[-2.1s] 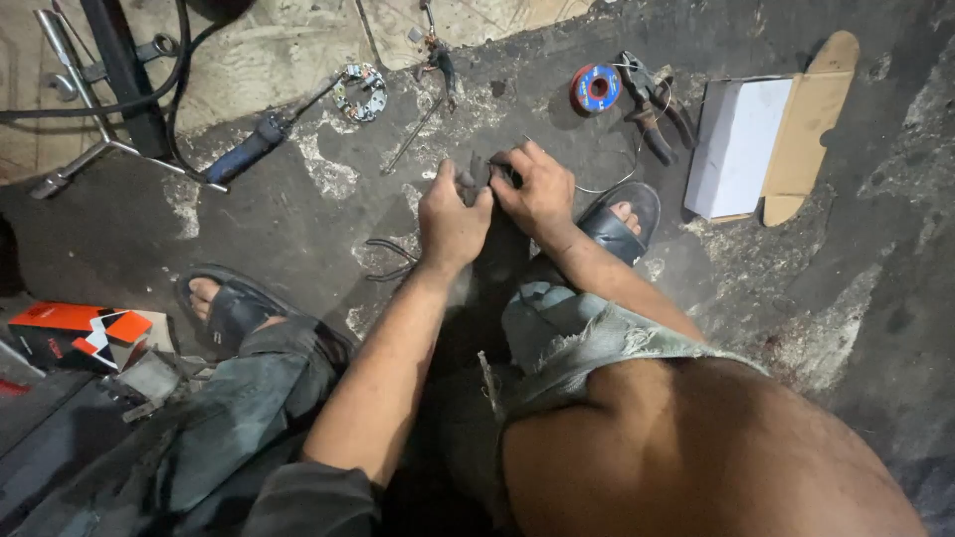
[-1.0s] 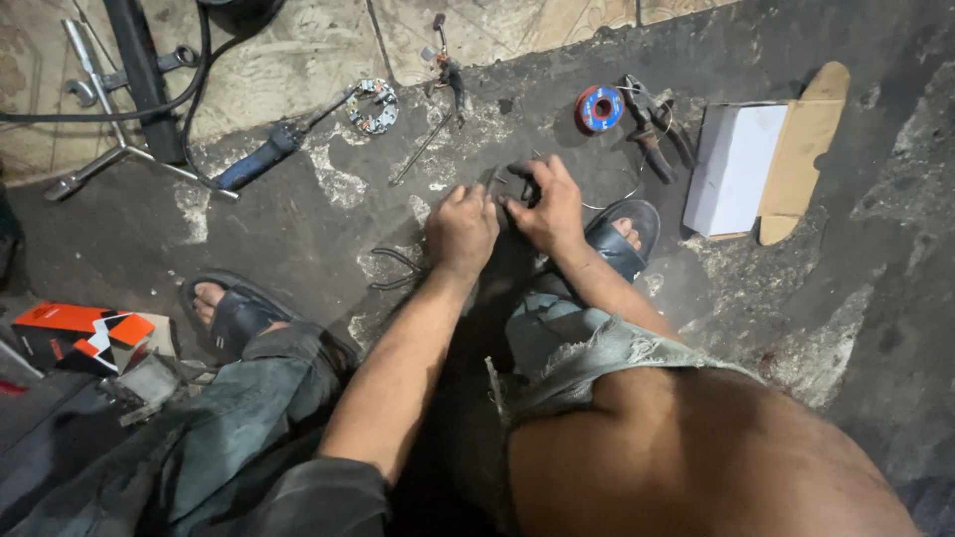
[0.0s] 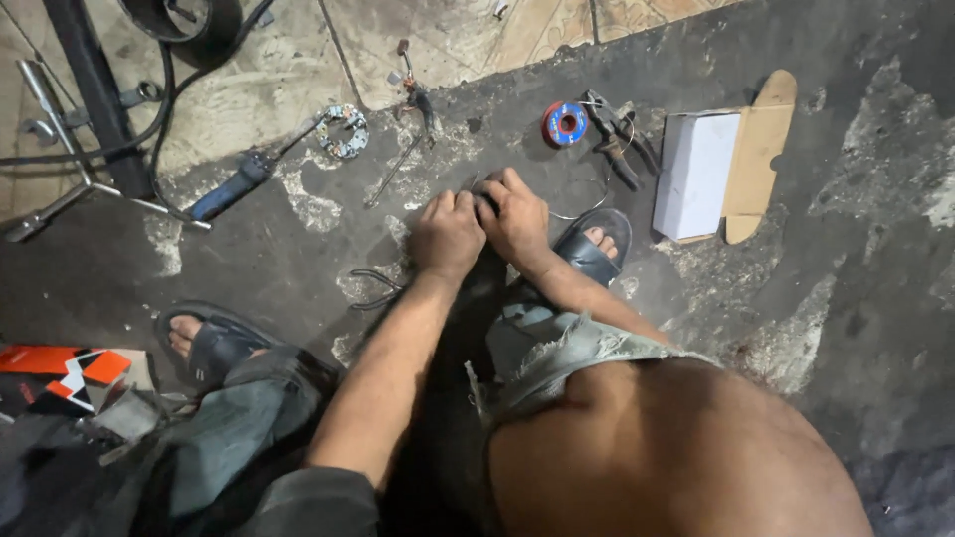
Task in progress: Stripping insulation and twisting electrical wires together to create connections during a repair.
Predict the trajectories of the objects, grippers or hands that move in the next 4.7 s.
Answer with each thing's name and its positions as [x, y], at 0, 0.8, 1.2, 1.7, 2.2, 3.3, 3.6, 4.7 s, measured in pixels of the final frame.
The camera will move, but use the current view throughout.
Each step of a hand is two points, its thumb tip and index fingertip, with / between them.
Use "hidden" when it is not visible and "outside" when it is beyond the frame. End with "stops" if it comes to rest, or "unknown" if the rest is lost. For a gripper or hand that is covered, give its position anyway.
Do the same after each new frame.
carbon brush with copper lead: hidden [491, 194] [506, 195] [560, 220] [711, 284] outside outside outside
carbon brush with copper lead: [395, 79] [395, 79] [395, 79] [378, 141] [340, 281] outside outside outside
left hand: [471, 205]/[462, 213] [468, 216]/[452, 204] [459, 181]/[445, 170] [422, 111]/[416, 98] [348, 361]/[374, 312] outside outside outside
right hand: [475, 203]/[477, 192] [481, 200]/[487, 188] [494, 204]/[498, 189] [549, 227]/[551, 215] [692, 262]/[736, 279] outside outside outside

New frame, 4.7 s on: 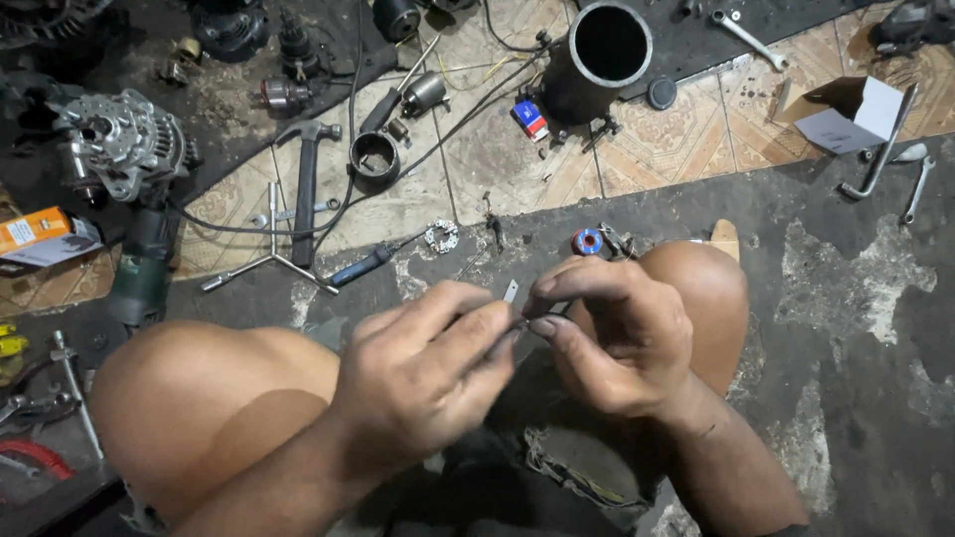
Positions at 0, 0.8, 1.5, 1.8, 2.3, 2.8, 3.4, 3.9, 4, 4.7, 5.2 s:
black connector with copper wires: [494, 227] [494, 227] [488, 230] [533, 455] [550, 491] [536, 495] [531, 496] stops
left hand: [497, 336]/[505, 312] [307, 408]/[315, 350] [419, 307]/[434, 262] [495, 462]/[513, 441] [532, 507]/[543, 488] [524, 497]/[535, 483] [517, 500]/[530, 482] [518, 499]/[533, 479] [516, 498]/[534, 478] [523, 497]/[537, 458] [521, 491]/[533, 462]
right hand: [550, 328]/[553, 294] [502, 219]/[507, 192] [501, 259]/[478, 238] [576, 485]/[557, 455] [570, 509]/[563, 483] [553, 503]/[545, 484] [552, 505]/[539, 481] [549, 502]/[539, 479] [549, 502]/[541, 478] [545, 490]/[543, 470] [546, 499]/[540, 474]

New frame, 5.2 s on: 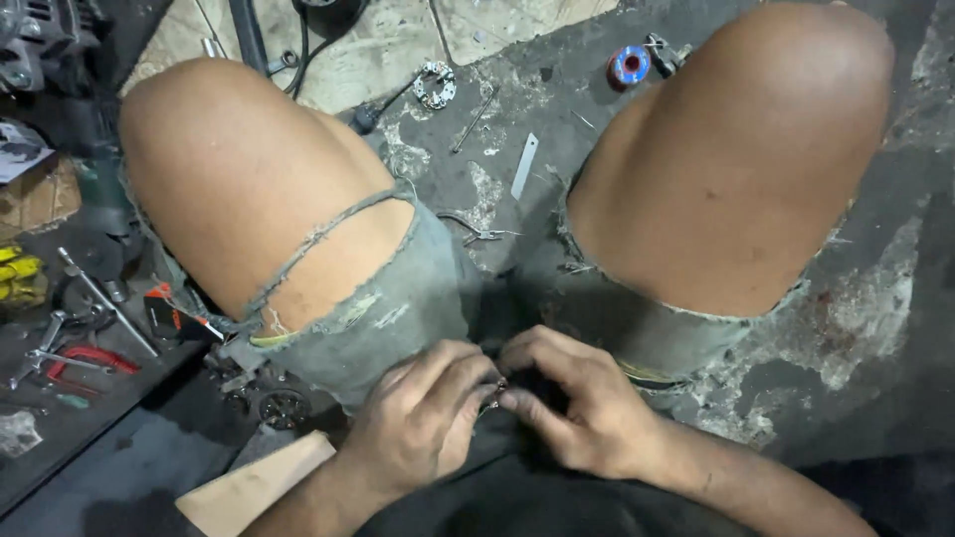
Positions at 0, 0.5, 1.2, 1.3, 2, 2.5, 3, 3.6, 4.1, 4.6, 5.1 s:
carbon brush with copper lead: hidden hidden [501, 385] [544, 410] [541, 413] [538, 415] [526, 409] [597, 357] [658, 311] [627, 306] [684, 332]
carbon brush with copper lead: hidden hidden hidden hidden hidden hidden hidden hidden [758, 346] [731, 332] [779, 339]
black connector with copper wires: [498, 388] [502, 397] [493, 370] [498, 376] [495, 368] [489, 377] [489, 368] [603, 354] [711, 339] [681, 319] [733, 331]
left hand: [483, 393]/[491, 367] [488, 396]/[513, 363] [477, 378]/[479, 357] [482, 381]/[484, 363] [474, 380]/[480, 362] [474, 405]/[483, 368] [477, 389]/[478, 356] [519, 348]/[527, 320] [578, 127]/[554, 130] [536, 187]/[525, 194] [534, 199]/[527, 191]
right hand: [510, 403]/[502, 378] [523, 388]/[516, 375] [510, 400]/[505, 357] [516, 401]/[512, 373] [504, 377]/[509, 370] [513, 387]/[505, 360] [509, 386]/[502, 356] [532, 340]/[545, 346] [682, 331]/[713, 331] [651, 322]/[697, 317] [698, 333]/[733, 317]

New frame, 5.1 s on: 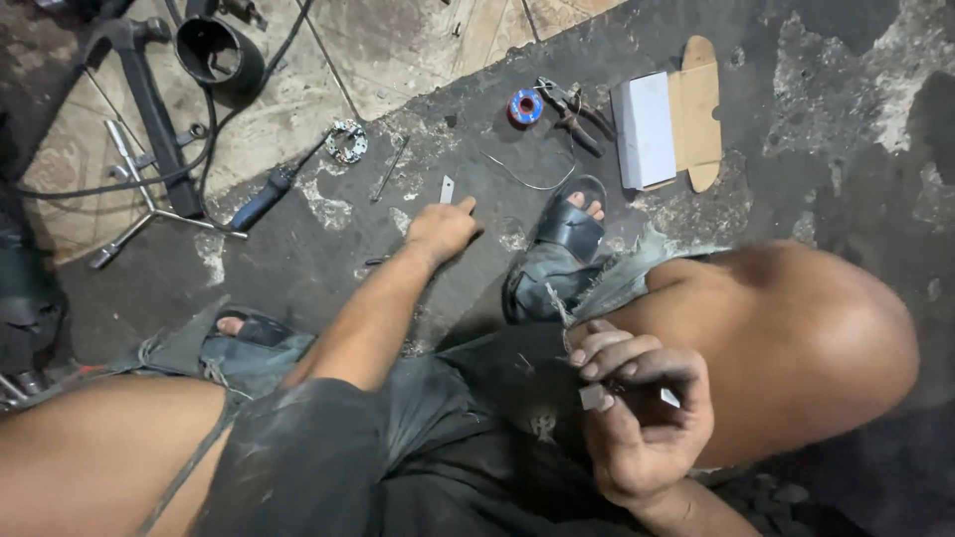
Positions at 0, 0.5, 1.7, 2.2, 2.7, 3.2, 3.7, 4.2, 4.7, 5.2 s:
carbon brush with copper lead: [592, 397] [579, 395] [419, 388] [445, 364] [412, 398] [370, 411] [375, 457] [379, 460] [374, 476] [374, 482]
carbon brush with copper lead: [670, 397] [652, 397] hidden hidden hidden hidden [483, 414] [472, 416] [470, 440] [466, 447]
black connector with copper wires: [633, 392] [614, 386] hidden hidden hidden [412, 394] [417, 434] [413, 438] [412, 459] [405, 455]
thin bare wire strand: hidden hidden hidden [396, 427] [391, 391] [385, 352] [396, 370] [384, 384] [377, 388] [379, 392]
left hand: [475, 227]/[468, 218] [464, 208]/[455, 211] [394, 384]/[391, 362] [352, 433]/[350, 418] [425, 423]/[414, 382] [393, 412]/[382, 393] [403, 459]/[397, 435] [399, 463]/[395, 438] [396, 478]/[393, 458] [393, 484]/[380, 465]
right hand: [604, 396]/[632, 378] [584, 394]/[621, 377] [443, 391]/[406, 333] [467, 376]/[475, 356] [447, 393]/[447, 387] [432, 412]/[422, 349] [429, 446]/[425, 387] [428, 452]/[421, 402] [425, 469]/[416, 450] [421, 466]/[409, 453]

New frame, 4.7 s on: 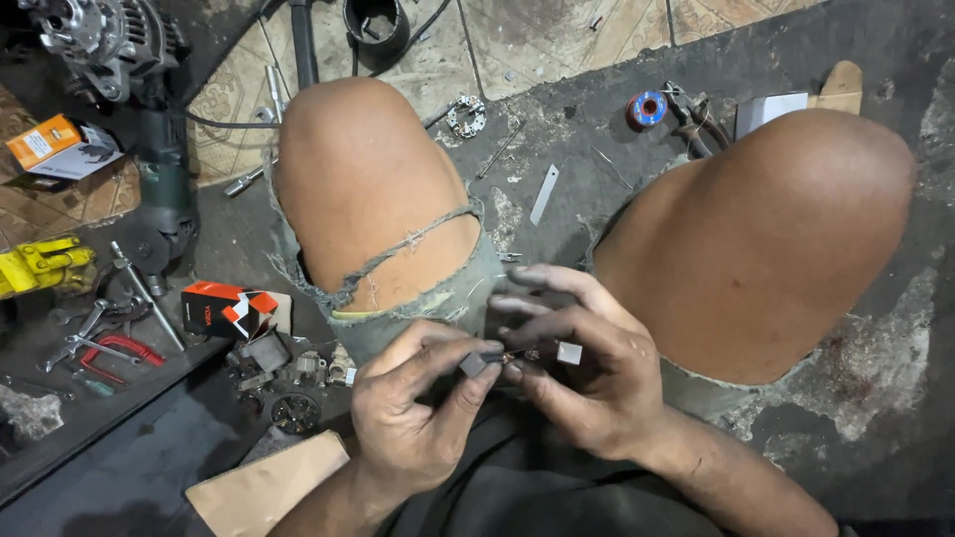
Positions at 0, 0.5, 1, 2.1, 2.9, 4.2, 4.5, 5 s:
carbon brush with copper lead: [473, 364] [471, 371] [471, 384] [483, 364] hidden hidden hidden [444, 388]
carbon brush with copper lead: [569, 352] [562, 360] [563, 364] [564, 351] [559, 340] [532, 334] [514, 337] [447, 325]
black connector with copper wires: [510, 358] [503, 355] [502, 367] [514, 354] [517, 350] [519, 384] [509, 390] [476, 363]
thin bare wire strand: [494, 283] [494, 288] [483, 313] [497, 283] [508, 281] [495, 332] [465, 337] [479, 341]
left hand: [492, 372]/[494, 351] [487, 378]/[481, 356] [482, 387]/[480, 358] [488, 374]/[493, 326] [488, 368]/[503, 341] [490, 406]/[496, 371] [476, 412]/[490, 387] [471, 387]/[468, 367]
right hand: [518, 373]/[517, 349] [513, 372]/[507, 352] [505, 381]/[501, 370] [519, 374]/[503, 327] [505, 368]/[507, 342] [523, 399]/[504, 310] [513, 409]/[493, 302] [496, 406]/[487, 368]

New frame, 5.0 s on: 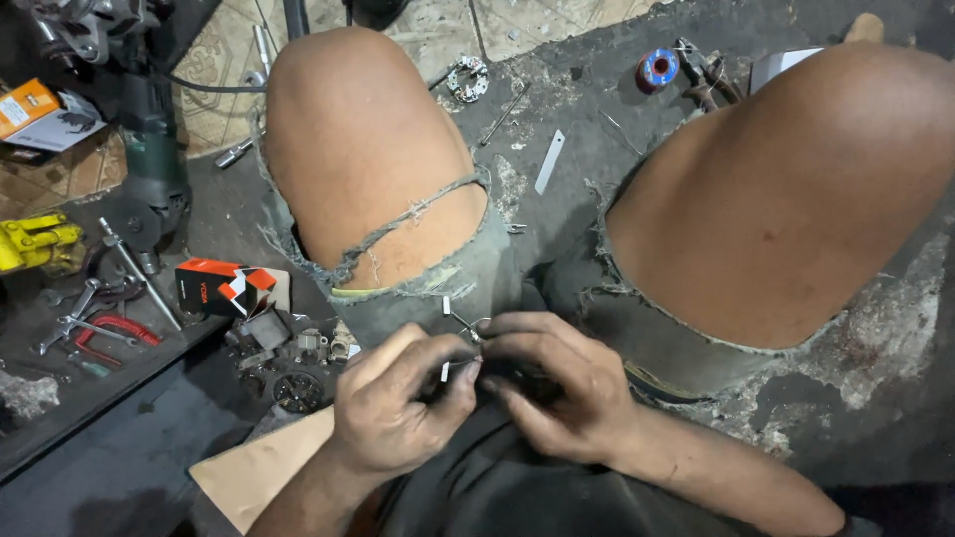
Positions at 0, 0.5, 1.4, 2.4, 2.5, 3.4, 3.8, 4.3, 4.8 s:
carbon brush with copper lead: [445, 371] [458, 360] [512, 339] [506, 353] [501, 358] [474, 368] [468, 367] hidden hidden
carbon brush with copper lead: [446, 306] [451, 301] [440, 326] hidden hidden hidden hidden hidden hidden
thin bare wire strand: [480, 322] hidden hidden hidden hidden [440, 347] [433, 352] [456, 360] [480, 368]
left hand: [473, 369]/[470, 349] [474, 367]/[477, 335] [431, 345]/[433, 319] [467, 357]/[476, 343] [463, 357]/[476, 347] [447, 363]/[458, 348] [436, 370]/[454, 354] [469, 375]/[470, 347] [468, 407]/[478, 369]
right hand: [499, 388]/[490, 350] [500, 353]/[498, 334] [512, 340]/[508, 327] [500, 355]/[502, 355] [496, 360]/[498, 356] [487, 363]/[483, 353] [479, 370]/[475, 358] [499, 349]/[500, 351] [505, 365]/[477, 353]

